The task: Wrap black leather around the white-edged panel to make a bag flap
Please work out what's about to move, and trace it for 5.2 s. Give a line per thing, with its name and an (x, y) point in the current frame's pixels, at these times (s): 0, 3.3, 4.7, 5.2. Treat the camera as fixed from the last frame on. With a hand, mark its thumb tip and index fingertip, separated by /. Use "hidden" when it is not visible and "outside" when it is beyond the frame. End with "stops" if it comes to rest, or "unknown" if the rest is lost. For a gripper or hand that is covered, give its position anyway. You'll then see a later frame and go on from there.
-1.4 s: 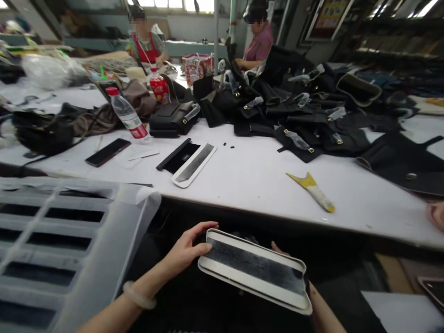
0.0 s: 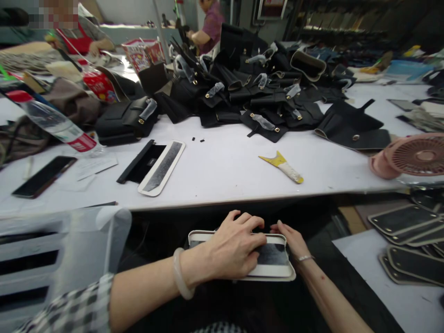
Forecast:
left hand: (257, 254)/(260, 249) (264, 247)/(277, 236) (266, 255)/(267, 245) (267, 262)/(264, 254)

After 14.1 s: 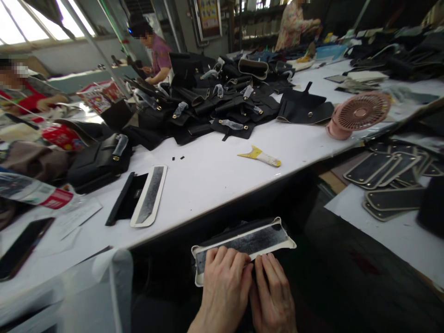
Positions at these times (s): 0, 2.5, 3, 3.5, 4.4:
yellow forked scraper tool: (259, 156) (259, 156) (259, 156) (259, 156) (323, 274)
left hand: (246, 262)/(250, 268) (235, 194)/(246, 194) (315, 214)/(303, 249) unknown
right hand: (258, 283)/(258, 263) (274, 234)/(269, 241) unknown

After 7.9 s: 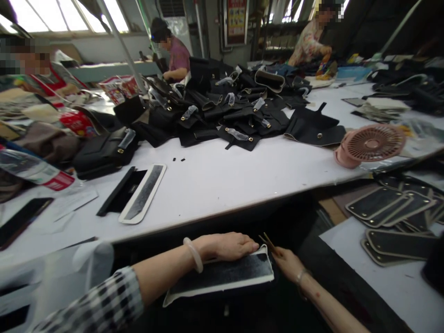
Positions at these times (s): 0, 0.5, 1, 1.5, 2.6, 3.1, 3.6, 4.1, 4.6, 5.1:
white-edged panel with black leather: (221, 275) (222, 272) (224, 271) (227, 272) (226, 268) (212, 271) (197, 276) (191, 272) (181, 276) (181, 277)
yellow forked scraper tool: (273, 248) (284, 251) (282, 244) (282, 250) (265, 229) (245, 235) (222, 242) (172, 243) (172, 243) (180, 242)
left hand: (261, 247)/(252, 262) (260, 246)/(254, 215) (260, 244)/(265, 231) (259, 245)/(265, 239) (172, 239)/(187, 236) (163, 265)/(183, 256) (161, 270)/(179, 261) (167, 269)/(158, 252) (160, 271)/(170, 259) (161, 271)/(166, 275)
right hand: (272, 246)/(277, 254) (269, 237)/(284, 248) (261, 229)/(274, 237) (262, 231)/(273, 241) (259, 233)/(257, 236) unknown

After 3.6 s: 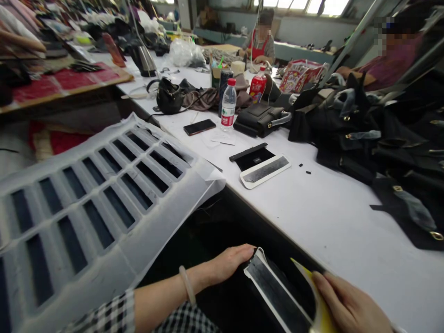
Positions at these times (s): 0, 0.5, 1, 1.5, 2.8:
white-edged panel with black leather: (279, 296) (270, 280) (267, 276) (269, 279) (276, 286)
yellow forked scraper tool: (319, 303) (272, 240) (271, 239) (274, 244) (278, 244)
left hand: (255, 249)/(262, 255) (253, 250)/(247, 225) (254, 248)/(260, 247) (254, 249)/(253, 256) (254, 252)/(266, 252)
right hand: (308, 264)/(311, 279) (251, 227)/(264, 233) (249, 231)/(261, 235) (251, 233)/(262, 242) (264, 243)/(259, 236)

